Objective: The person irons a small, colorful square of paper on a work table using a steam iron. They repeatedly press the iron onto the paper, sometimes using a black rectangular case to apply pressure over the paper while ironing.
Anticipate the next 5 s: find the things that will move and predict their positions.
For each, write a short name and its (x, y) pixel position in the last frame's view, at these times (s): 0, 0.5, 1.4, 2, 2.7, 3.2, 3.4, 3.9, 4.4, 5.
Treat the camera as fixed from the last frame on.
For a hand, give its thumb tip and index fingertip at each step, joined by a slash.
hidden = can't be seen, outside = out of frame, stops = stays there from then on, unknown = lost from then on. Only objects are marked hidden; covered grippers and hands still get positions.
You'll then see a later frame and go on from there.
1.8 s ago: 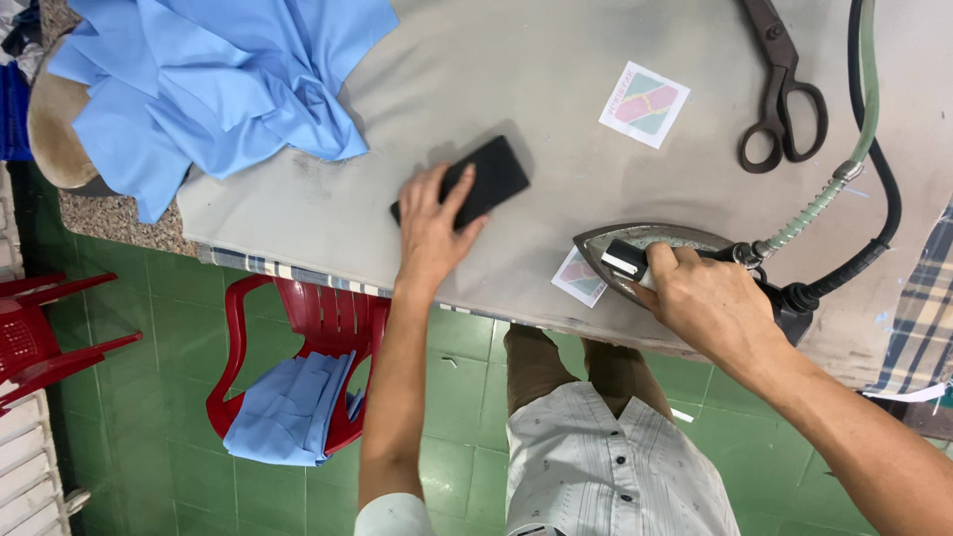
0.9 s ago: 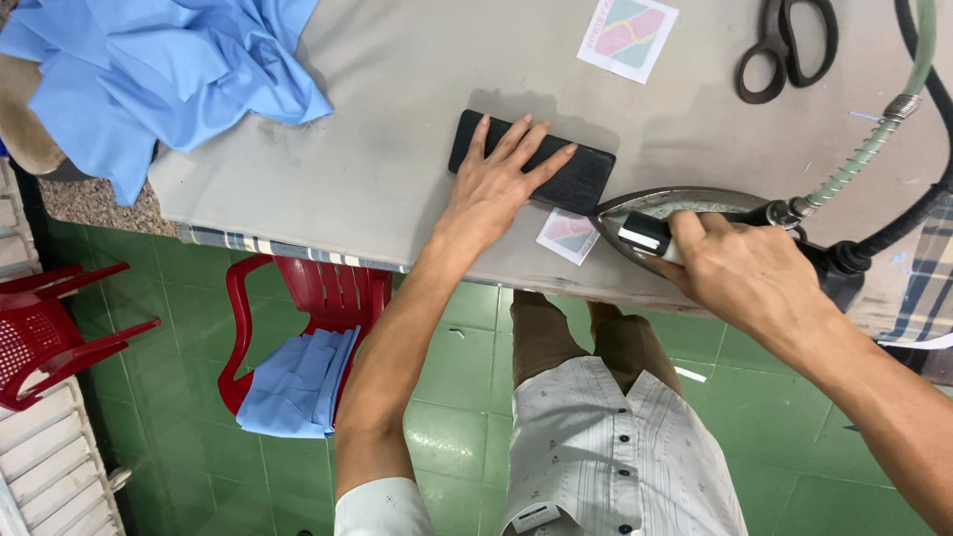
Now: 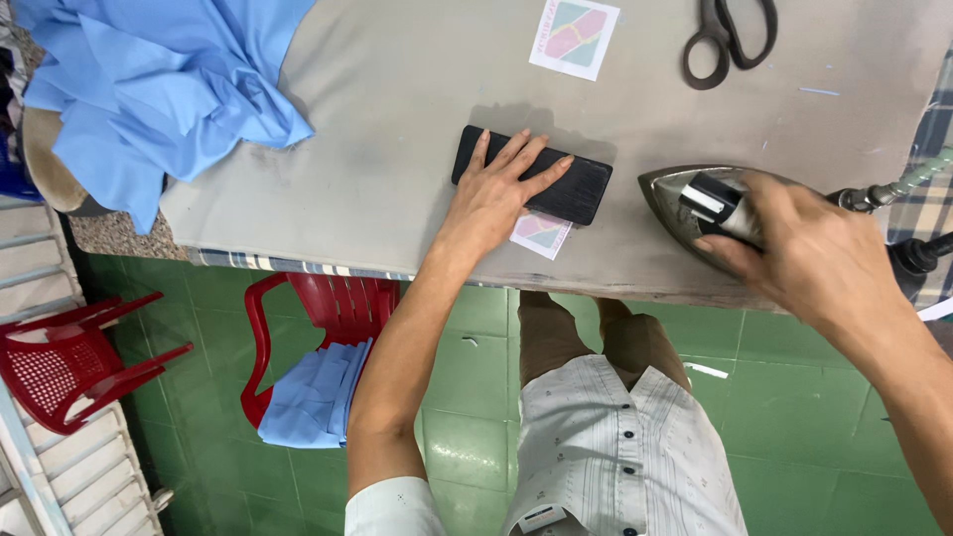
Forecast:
steam iron: (759, 226) (762, 228) (765, 225) (761, 224) (709, 184) stops
black rectangular case: (532, 176) (529, 178) (532, 178) (533, 178) (531, 178) (532, 175) (532, 176) (433, 133) (329, 89) (329, 89)
small colorful paper square: (541, 232) (541, 232) (541, 232) (541, 232) (541, 232) (541, 232) (541, 232) (541, 232) (544, 226) (513, 205)
left hand: (500, 191)/(567, 158) (505, 196)/(567, 161) (511, 203)/(567, 159) (505, 192)/(566, 159) (506, 195)/(565, 160) (500, 186)/(563, 158) (498, 187)/(563, 158) (412, 157)/(455, 108) (541, 229)/(509, 216) (543, 256)/(515, 219)
right hand: (708, 244)/(754, 182) (781, 282)/(771, 216) (724, 220)/(758, 188) (728, 225)/(758, 195) (663, 162)/(701, 146) (667, 173)/(700, 139) (672, 169)/(703, 143) (667, 176)/(702, 136) (657, 184)/(698, 132) (657, 182)/(700, 137)

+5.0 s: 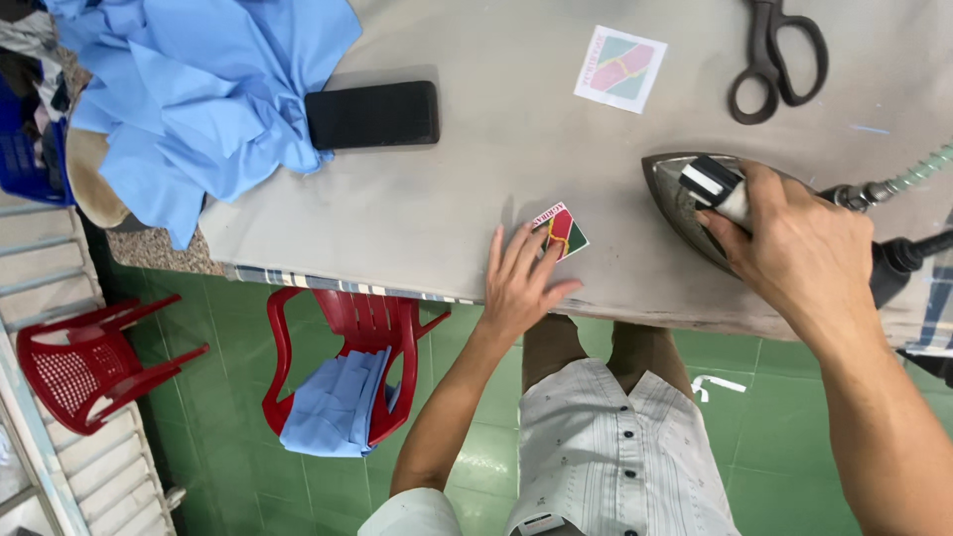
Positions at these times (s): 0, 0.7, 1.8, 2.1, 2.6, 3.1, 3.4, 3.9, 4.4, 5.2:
steam iron: (762, 223) (765, 220) (763, 217) (735, 250) (694, 260) (741, 237) (687, 289) (597, 295) (598, 306) (725, 371)
black rectangular case: (372, 115) (372, 115) (372, 115) (372, 115) (372, 115) (372, 115) (373, 110) (470, 133) (551, 140) (587, 205)
left hand: (586, 283)/(558, 246) (596, 302)/(571, 271) (573, 274)/(556, 245) (588, 257)/(575, 223) (588, 257)/(578, 221) (571, 246)/(561, 211) (449, 148)/(404, 74) (480, 179)/(508, 121) (526, 167)/(591, 146) (560, 219)/(622, 230)
right hand: (708, 217)/(756, 174) (712, 215)/(760, 177) (708, 217)/(752, 160) (676, 266)/(719, 223) (637, 282)/(673, 233) (707, 228)/(756, 187) (663, 275)/(716, 250) (577, 274)/(619, 278) (572, 287)/(608, 299) (721, 340)/(754, 371)

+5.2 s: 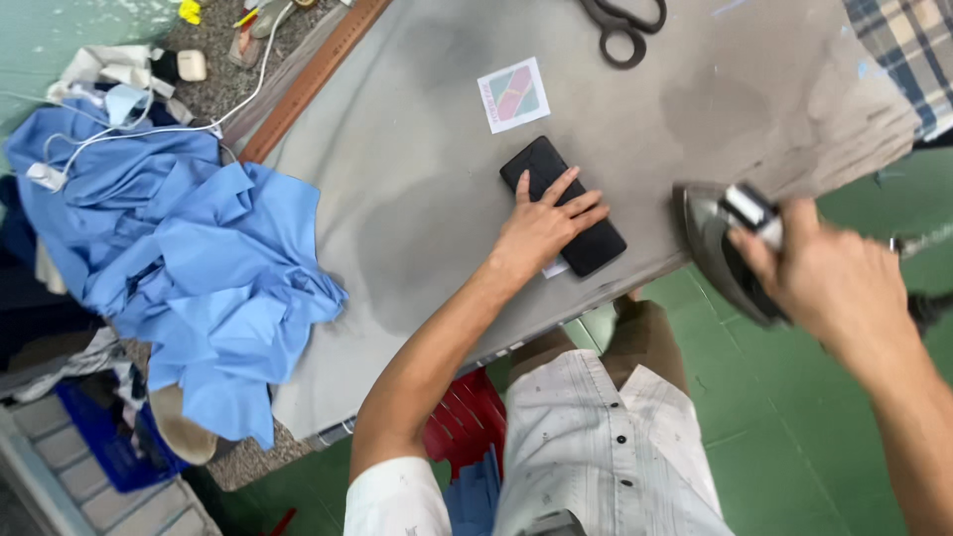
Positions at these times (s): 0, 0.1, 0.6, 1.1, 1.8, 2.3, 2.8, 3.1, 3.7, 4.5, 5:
steam iron: (767, 256) (764, 201) (734, 148) (727, 145) (723, 148) (721, 143) (740, 133) (740, 133) (728, 139) (568, 230) (573, 235)
black rectangular case: (563, 207) (563, 205) (563, 203) (561, 203) (562, 204) (391, 120) (391, 120) (391, 120) (401, 148) (422, 330) (423, 334)
small colorful paper square: (554, 268) (554, 268) (554, 268) (554, 268) (554, 268) (554, 268) (543, 235) (552, 262) stops
left hand: (549, 232)/(604, 207) (548, 229)/(606, 206) (561, 228)/(605, 208) (564, 229)/(606, 206) (560, 231)/(606, 206) (525, 232)/(518, 217) (539, 231)/(530, 239) (550, 294)/(562, 293) (451, 165)/(402, 125) (452, 315)/(411, 315) (450, 321)/(411, 320)
right hand: (739, 232)/(793, 241) (736, 172)/(783, 170) (687, 125)/(747, 108) (685, 124)/(747, 108) (688, 127)/(749, 107) (683, 126)/(747, 111) (671, 174)/(694, 155) (701, 190)/(696, 187) (723, 152)/(740, 91) (519, 258)/(541, 223) (514, 260)/(538, 227)

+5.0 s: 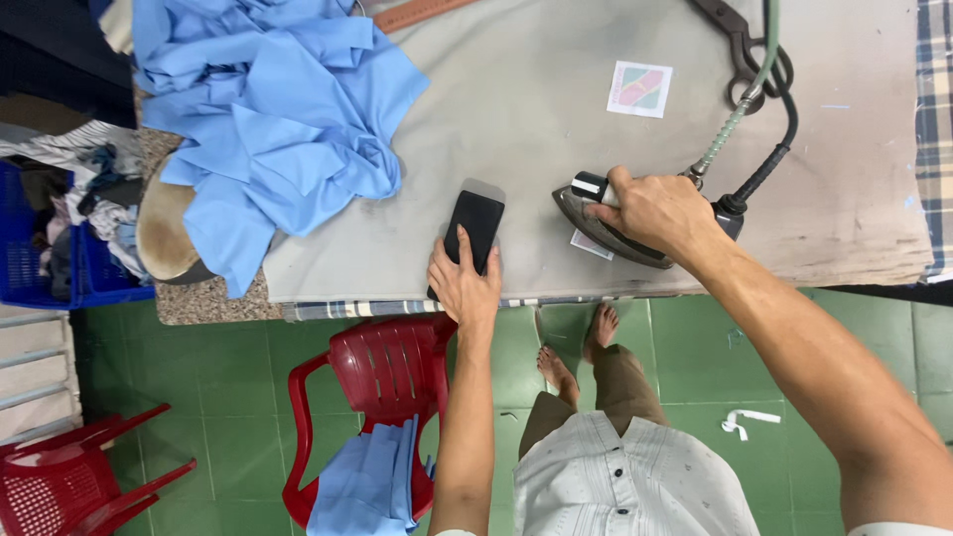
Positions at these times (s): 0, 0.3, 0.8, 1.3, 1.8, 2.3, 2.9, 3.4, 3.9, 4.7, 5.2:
steam iron: (643, 219) (646, 219) (629, 193) (771, 178) (780, 167) (793, 150) stops
black rectangular case: (466, 246) (473, 251) (617, 272) (606, 210) (606, 207) (604, 207) (578, 198) (505, 144) stops
small colorful paper square: (591, 244) (591, 244) (591, 244) (591, 244) (591, 244) (591, 244) (591, 244) (599, 234) (602, 227) (613, 239) (589, 218)
left hand: (494, 247)/(461, 229) (499, 261)/(471, 234) (634, 290)/(649, 255) (615, 236)/(637, 195) (625, 229)/(640, 193) (620, 231)/(638, 192) (586, 221)/(616, 185) (603, 218)/(613, 182) (583, 227)/(570, 221) (602, 237)/(589, 235) (598, 219)/(599, 208)
right hand: (596, 208)/(625, 193) (599, 211)/(628, 195) (581, 185)/(603, 169) (750, 140)/(799, 128) (770, 106)/(823, 113) (844, 149)/(854, 123) (683, 232)/(689, 214) (638, 218)/(643, 207) (649, 222)/(640, 207) (664, 233)/(680, 210) (613, 217)/(622, 203)

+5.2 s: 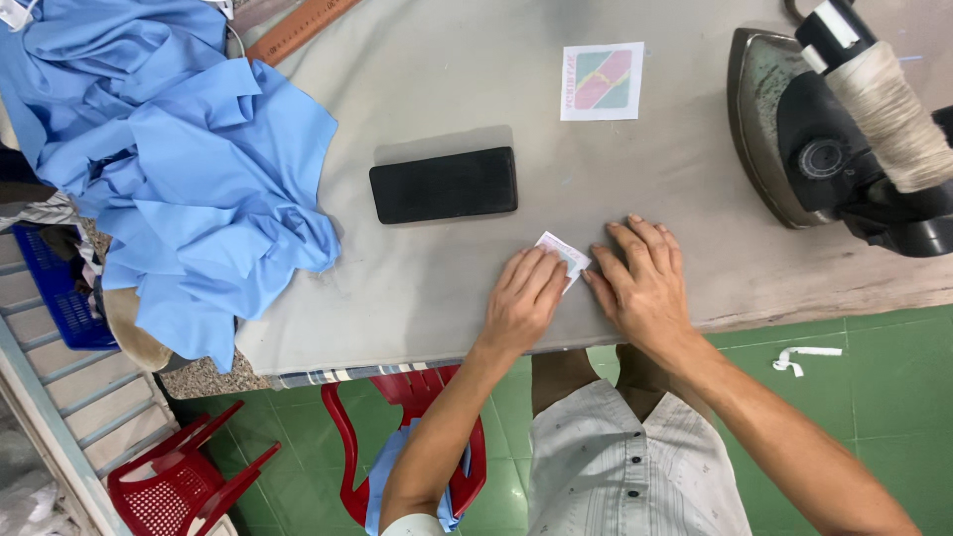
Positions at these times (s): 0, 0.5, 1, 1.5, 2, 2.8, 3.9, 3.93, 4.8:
steam iron: (837, 137) (837, 137) (848, 133) (731, 266) (695, 301) (703, 294) (749, 195) stops
right hand: (587, 268)/(595, 250) (585, 268)/(582, 259) (869, 97)/(863, 121) (688, 256)/(740, 207) (643, 314)/(692, 285) (644, 315)/(689, 275) (587, 274)/(588, 252) (587, 272)/(586, 250) (608, 281)/(596, 261)

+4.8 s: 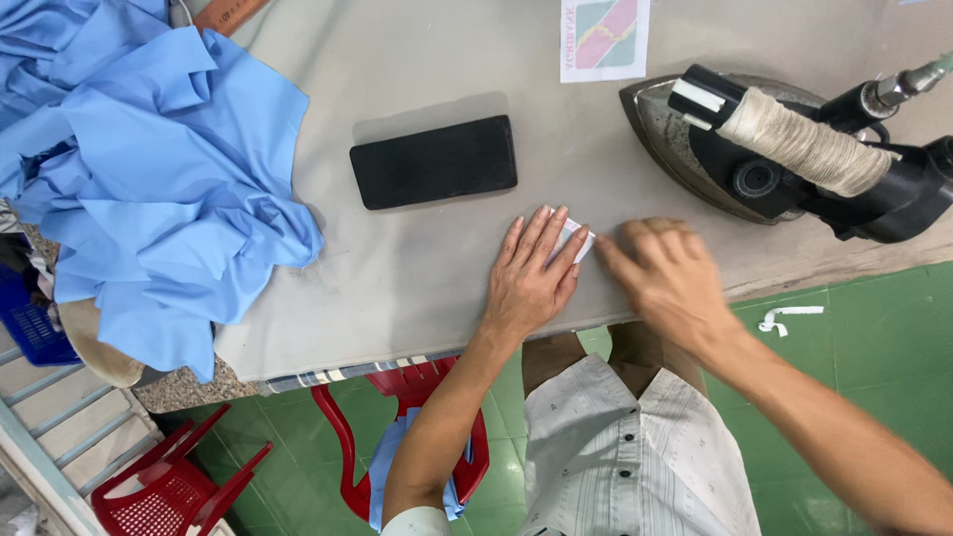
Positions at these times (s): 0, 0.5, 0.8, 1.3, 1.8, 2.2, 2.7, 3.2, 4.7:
steam iron: (774, 149) (765, 162) (736, 279) (713, 280) (706, 268) (706, 265) (700, 261) (696, 255) (688, 261)
left hand: (579, 262)/(589, 227) (575, 264)/(585, 232) (573, 260)/(584, 230) (575, 260)/(580, 223) (565, 256)/(571, 218) (571, 258)/(568, 218) (573, 259)/(567, 215) (491, 205)/(463, 142) (495, 190)/(437, 149)
right hand: (624, 255)/(609, 233) (724, 164)/(759, 93) (691, 299)/(732, 246) (656, 303)/(703, 260) (648, 293)/(693, 253) (647, 289)/(690, 248) (641, 285)/(686, 249) (633, 276)/(684, 247) (639, 277)/(664, 216)

